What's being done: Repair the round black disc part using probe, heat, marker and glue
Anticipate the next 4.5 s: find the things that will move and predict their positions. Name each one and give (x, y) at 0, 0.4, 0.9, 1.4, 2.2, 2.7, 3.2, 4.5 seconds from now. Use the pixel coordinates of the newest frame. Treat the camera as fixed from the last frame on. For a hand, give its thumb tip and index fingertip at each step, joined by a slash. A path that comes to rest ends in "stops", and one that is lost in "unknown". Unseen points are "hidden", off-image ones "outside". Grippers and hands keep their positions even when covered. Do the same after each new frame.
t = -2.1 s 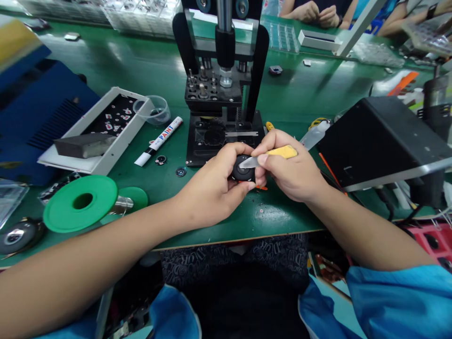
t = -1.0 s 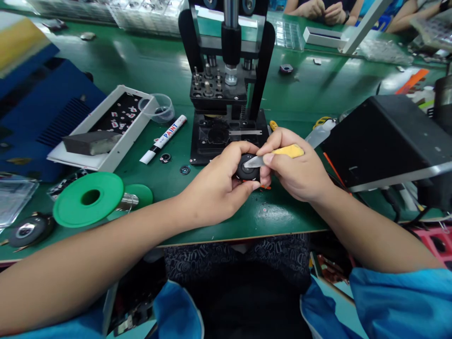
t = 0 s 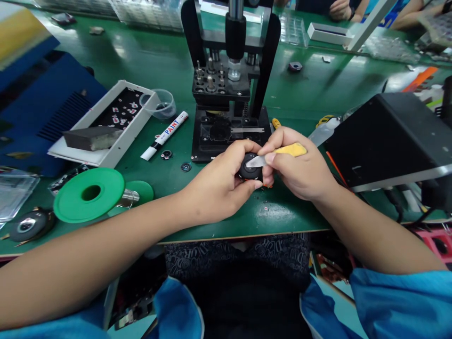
left hand: (256, 185)/(262, 156) (255, 184)/(263, 156) (255, 183)/(262, 155) (256, 184)/(262, 157) (258, 183)/(262, 157) (261, 182)/(259, 152) (265, 180)/(260, 150) (265, 179)/(256, 153)

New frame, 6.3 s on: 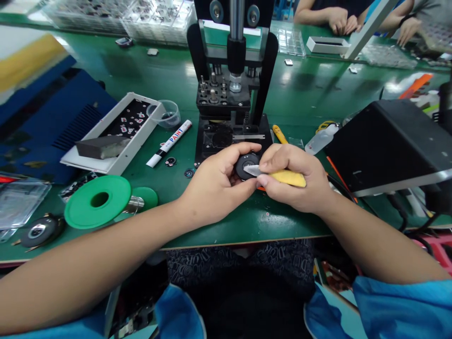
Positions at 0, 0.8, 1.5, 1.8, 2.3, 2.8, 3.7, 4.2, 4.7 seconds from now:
left hand: (263, 181)/(262, 150) (266, 182)/(263, 153) (265, 183)/(264, 155) stops

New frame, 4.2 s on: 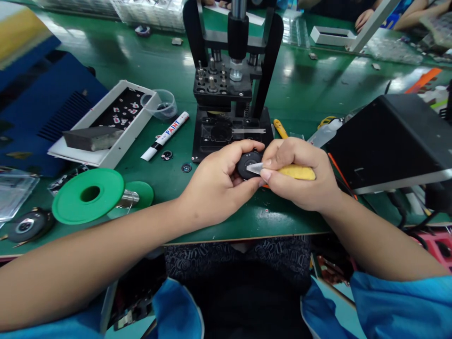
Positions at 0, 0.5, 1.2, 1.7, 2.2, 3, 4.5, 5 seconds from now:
round black disc part: (249, 165) (250, 166) (249, 165) (249, 165) (250, 165) (246, 157) (237, 144) (241, 147)
yellow-handled knife: (281, 170) (284, 171) (280, 171) (281, 169) (283, 169) (297, 148) (269, 178) (269, 178)
left hand: (265, 178)/(267, 151) (265, 180)/(266, 153) (266, 181)/(267, 155) (267, 182)/(268, 154) (268, 183)/(267, 155) (261, 174)/(257, 141) (256, 169)/(246, 124) (251, 174)/(248, 128)
right hand: (262, 177)/(275, 182) (261, 178)/(277, 182) (261, 177)/(275, 182) (262, 175)/(274, 177) (261, 176)/(274, 178) (272, 147)/(281, 142) (270, 170)/(276, 171) (279, 158)/(285, 159)

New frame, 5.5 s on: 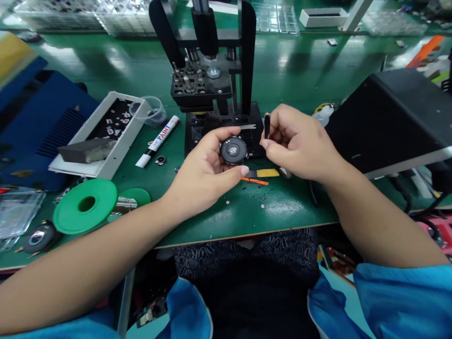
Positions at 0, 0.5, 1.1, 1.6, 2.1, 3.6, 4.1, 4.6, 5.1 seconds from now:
round black disc part: (234, 151) (238, 156) (235, 150) (235, 152) (236, 156) (240, 164) (242, 159) stops
long thin black probe: (267, 128) (305, 101) (292, 132) (290, 143) (293, 146) (266, 160) (273, 156) stops
left hand: (251, 172)/(241, 133) (252, 176)/(249, 140) (249, 171)/(235, 136) (251, 170)/(235, 141) (252, 172)/(231, 145) (242, 173)/(247, 153) (252, 176)/(245, 149) stops
right hand: (264, 143)/(272, 141) (257, 126)/(271, 127) (253, 144)/(256, 145) (251, 151)/(251, 154) (252, 151)/(252, 156) (247, 164)/(257, 158) (253, 160)/(252, 155) (251, 157)/(249, 154) (251, 157)/(248, 153)

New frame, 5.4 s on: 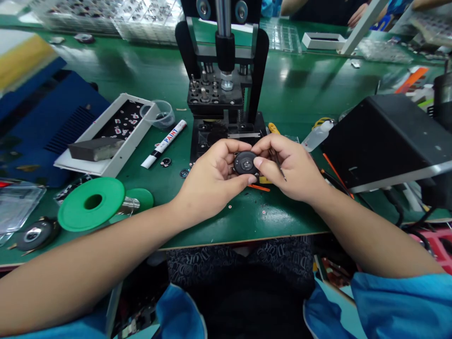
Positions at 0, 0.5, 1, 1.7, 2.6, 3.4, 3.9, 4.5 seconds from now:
round black disc part: (246, 163) (246, 163) (245, 163) (226, 145) (241, 157) (241, 157) (240, 154) (241, 158)
long thin black probe: (278, 162) (278, 162) (277, 163) (287, 144) (275, 165) (275, 165) hidden hidden
small white-tipped eraser stick: hidden hidden hidden hidden (338, 192) (336, 194) (251, 151) (240, 159)
left hand: (257, 181)/(250, 153) (260, 182)/(251, 152) (258, 181)/(251, 153) (241, 156)/(230, 129) (255, 176)/(246, 144) stops
right hand: (255, 165)/(253, 160) (255, 162)/(252, 159) (255, 162)/(252, 159) (285, 141)/(270, 136) (345, 78)/(329, 78) (329, 190)/(328, 190) (250, 159)/(242, 153) (249, 167)/(243, 166)

